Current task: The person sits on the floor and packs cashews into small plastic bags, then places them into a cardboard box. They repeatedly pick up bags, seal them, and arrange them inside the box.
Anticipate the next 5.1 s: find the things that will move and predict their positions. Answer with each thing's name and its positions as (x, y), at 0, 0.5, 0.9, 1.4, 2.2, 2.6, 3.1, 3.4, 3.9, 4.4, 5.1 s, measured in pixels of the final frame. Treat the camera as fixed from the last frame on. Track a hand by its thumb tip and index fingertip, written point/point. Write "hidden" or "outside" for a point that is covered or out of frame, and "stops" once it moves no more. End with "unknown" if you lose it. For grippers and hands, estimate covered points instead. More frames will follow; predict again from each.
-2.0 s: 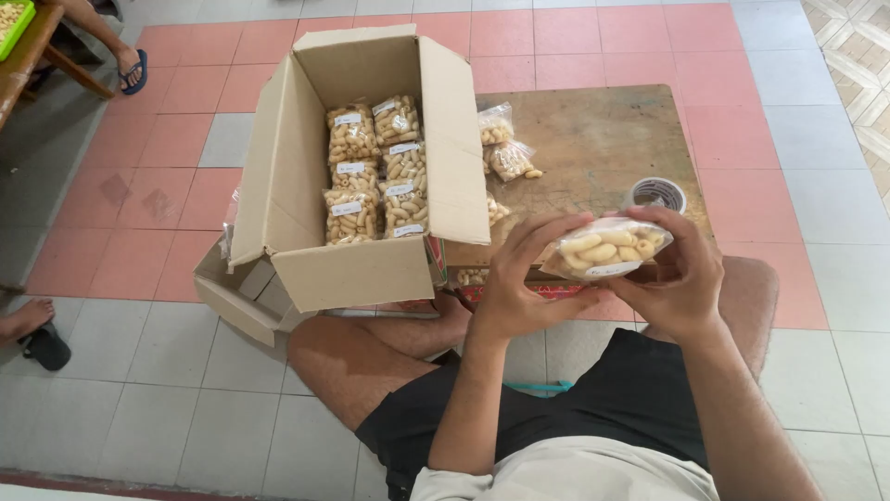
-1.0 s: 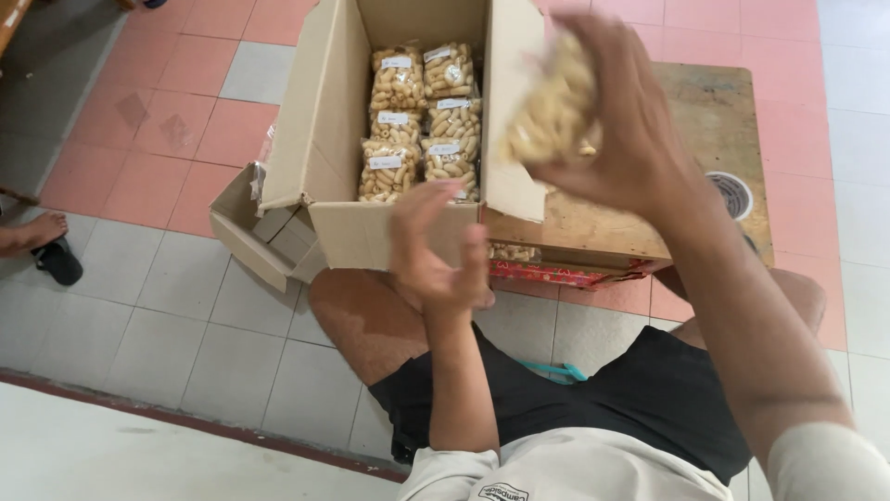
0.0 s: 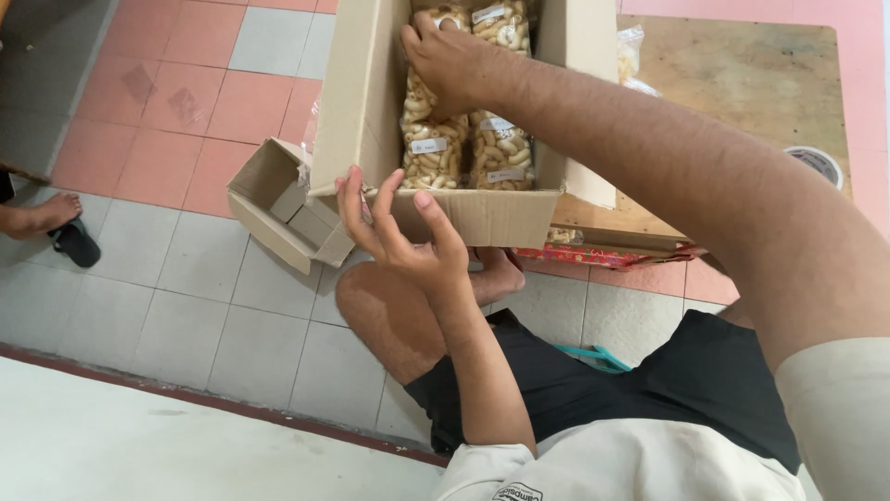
clear labeled bag of cashews: (663, 168) (663, 168) (663, 168) (663, 168) (663, 168) (663, 168) (717, 147) outside outside outside outside
large open cardboard box: (463, 109) (468, 106) (469, 105) (482, 98) (510, 77) (518, 73) (516, 79) (538, 98) stops
left hand: (414, 195)/(400, 176) (417, 196)/(405, 176) (418, 195)/(404, 174) (422, 197)/(409, 179) (587, 160)/(610, 139) (579, 162)/(612, 154) (582, 161)/(607, 171) (722, 168)/(733, 147) outside/(861, 146) (820, 166)/(806, 154) (829, 174)/(801, 159)
right hand: (433, 125)/(411, 46) (434, 122)/(403, 34) (433, 114)/(422, 75) (468, 119)/(455, 75) (742, 158)/(745, 122) (643, 166)/(649, 119) (653, 178)/(715, 109) (743, 190)/(804, 120) outside (868, 158)/(860, 142) (832, 158)/(834, 151)

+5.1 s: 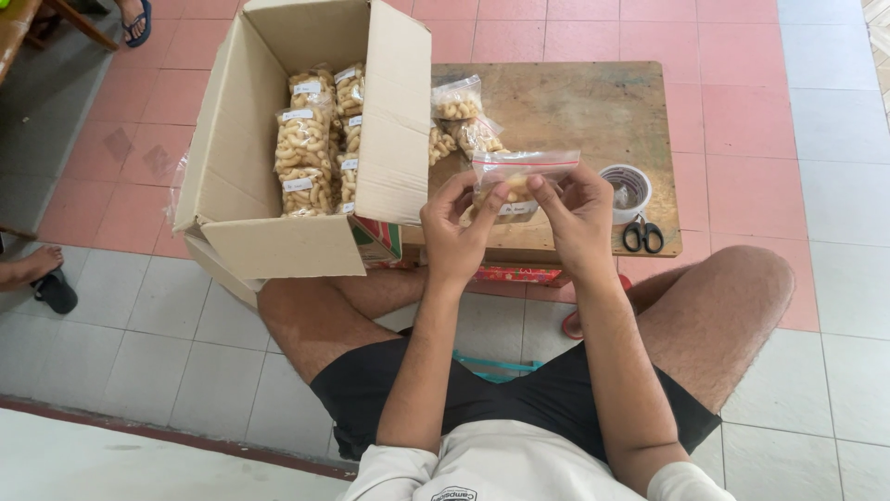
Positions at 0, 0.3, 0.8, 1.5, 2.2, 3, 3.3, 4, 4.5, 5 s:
clear labeled bag of cashews: (520, 188) (522, 181) (520, 182) (514, 182) (513, 181) (505, 184) (504, 184) (498, 194) (493, 204) (488, 212)
left hand: (516, 187)/(502, 176) (510, 185)/(502, 182) (504, 184)/(497, 186) (503, 185)/(492, 176) (494, 180)/(490, 168) (488, 180)/(488, 177) (499, 181)/(494, 177) (485, 185)/(486, 192) (473, 188)/(480, 197) (452, 193)/(418, 185)
right hand: (526, 174)/(529, 168) (528, 171)/(529, 169) (525, 173)/(526, 169) (520, 173)/(521, 178) (503, 203)/(514, 145) (485, 244)/(511, 150) (484, 243)/(506, 148) (474, 236)/(492, 163) (473, 240)/(492, 177) (471, 249)/(485, 186)

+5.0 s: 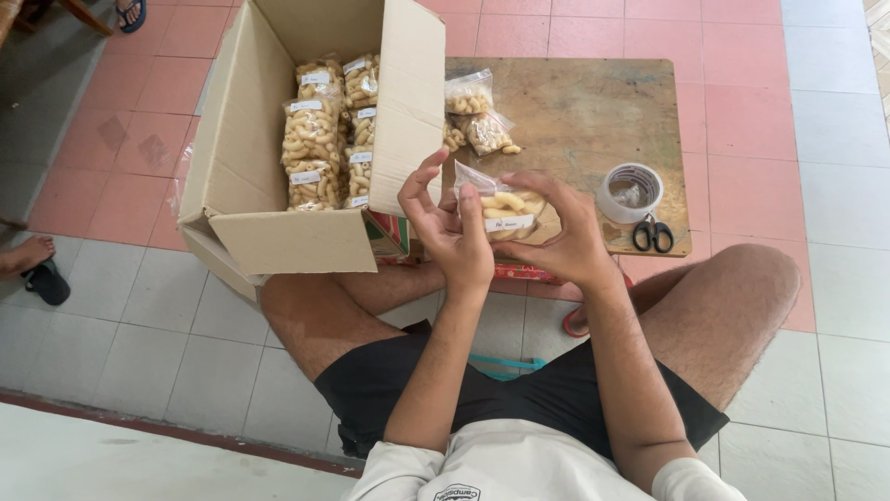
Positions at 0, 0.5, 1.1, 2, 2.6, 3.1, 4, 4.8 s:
clear labeled bag of cashews: (505, 206) (519, 206) (532, 203) (539, 197) (540, 185) (520, 188) (441, 117) (353, 126)
left hand: (468, 186)/(434, 177) (501, 200)/(505, 171) (555, 232)/(517, 175) (557, 237)/(524, 174) (542, 222)/(520, 166) (528, 220)/(512, 172) (327, 210)/(324, 196) (307, 211)/(307, 196)
right hand: (484, 244)/(503, 180) (502, 238)/(527, 180) (518, 232)/(550, 173) (518, 224)/(558, 162) (522, 216)/(575, 147) (515, 209)/(519, 186) (424, 154)/(450, 58) (355, 140)/(338, 90)

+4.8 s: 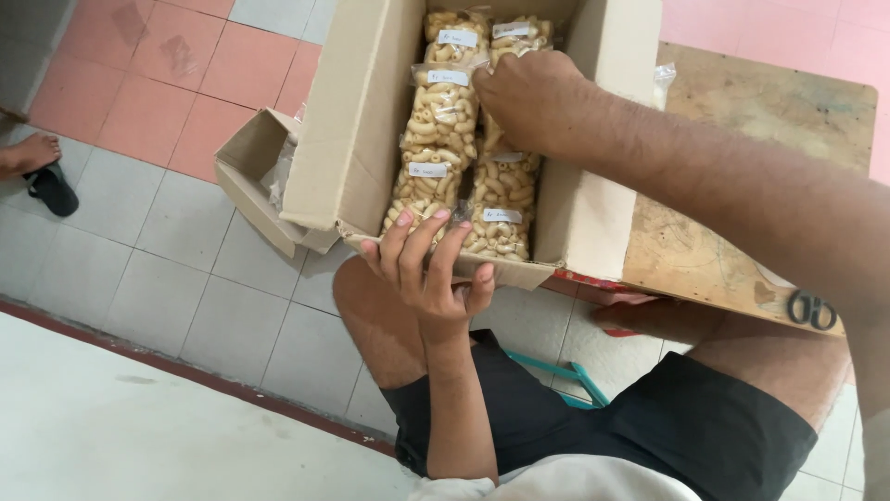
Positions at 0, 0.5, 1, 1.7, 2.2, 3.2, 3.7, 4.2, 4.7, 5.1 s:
clear labeled bag of cashews: (501, 122) (509, 122) (527, 137) stops
clear zip bag of cashews: (652, 154) (652, 154) (652, 154) (649, 148) (724, 187) (789, 293) (778, 286) (761, 293) (769, 297) (767, 301)
large open cardboard box: (470, 128) (478, 127) (496, 127) (513, 149) (524, 155) (596, 208) stops
left hand: (483, 267)/(468, 233) (485, 268)/(467, 230) (488, 270)/(468, 234) (507, 293)/(477, 250) (506, 292)/(478, 250) (780, 324)/(768, 309) (780, 320)/(763, 302) (754, 317)/(731, 310) (777, 335)/(750, 337) (774, 335)/(750, 338)
right hand: (499, 142)/(490, 71) (512, 148)/(529, 119) unknown

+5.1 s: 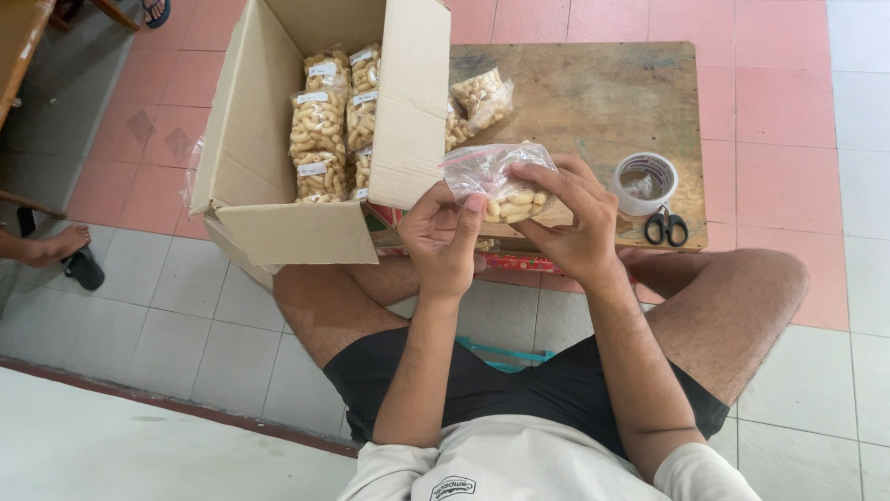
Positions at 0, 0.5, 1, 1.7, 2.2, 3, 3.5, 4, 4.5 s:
left hand: (480, 195)/(480, 206) (477, 191)/(478, 206) (469, 187)/(472, 204) (456, 180)/(463, 189) (463, 181)/(468, 190) (485, 195)/(474, 194) (492, 196)/(458, 178) (476, 197)/(430, 175) (475, 195)/(437, 171)
right hand: (502, 205)/(514, 167) (497, 201)/(510, 168) (494, 204)/(509, 165) (484, 221)/(492, 172) (480, 225)/(495, 166) (486, 219)/(495, 169) (484, 217)/(496, 176) (480, 216)/(493, 180) (478, 212)/(495, 177)

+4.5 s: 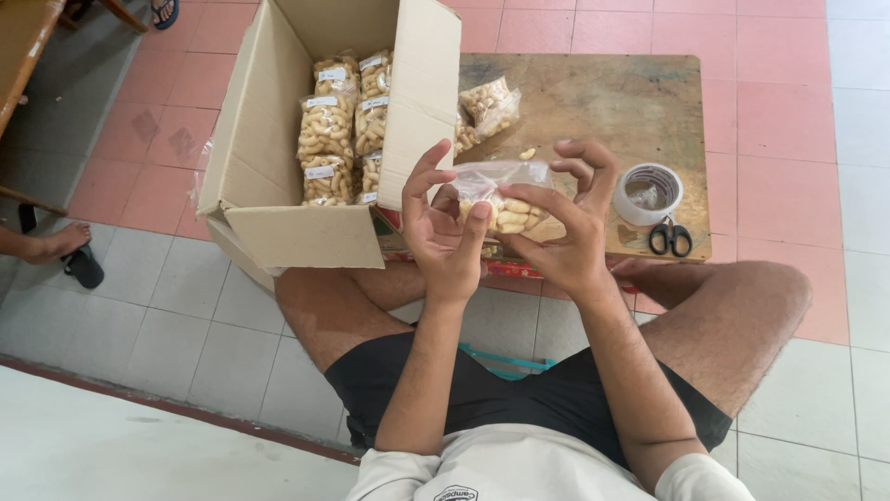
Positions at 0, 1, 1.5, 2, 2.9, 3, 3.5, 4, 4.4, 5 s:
clear zip bag of cashews: (505, 199) (519, 196) (515, 197) (503, 181) (491, 186) (486, 187) (473, 152) (340, 141) (351, 170) (354, 164)
left hand: (485, 201)/(447, 177) (510, 217)/(479, 161) (505, 217)/(488, 175) (487, 209)/(465, 171) (482, 213)/(454, 176) (478, 216)/(452, 175) (353, 191)/(353, 180) (304, 207)/(307, 199) (304, 211)/(308, 199) (325, 219)/(320, 201)
right hand: (486, 218)/(505, 184) (504, 215)/(527, 170) (498, 220)/(523, 166) (506, 203)/(510, 170) (488, 212)/(507, 171) (482, 210)/(509, 161) (472, 174)/(486, 113) (358, 151)/(335, 117) (373, 158)/(336, 150) (355, 178)/(374, 165)

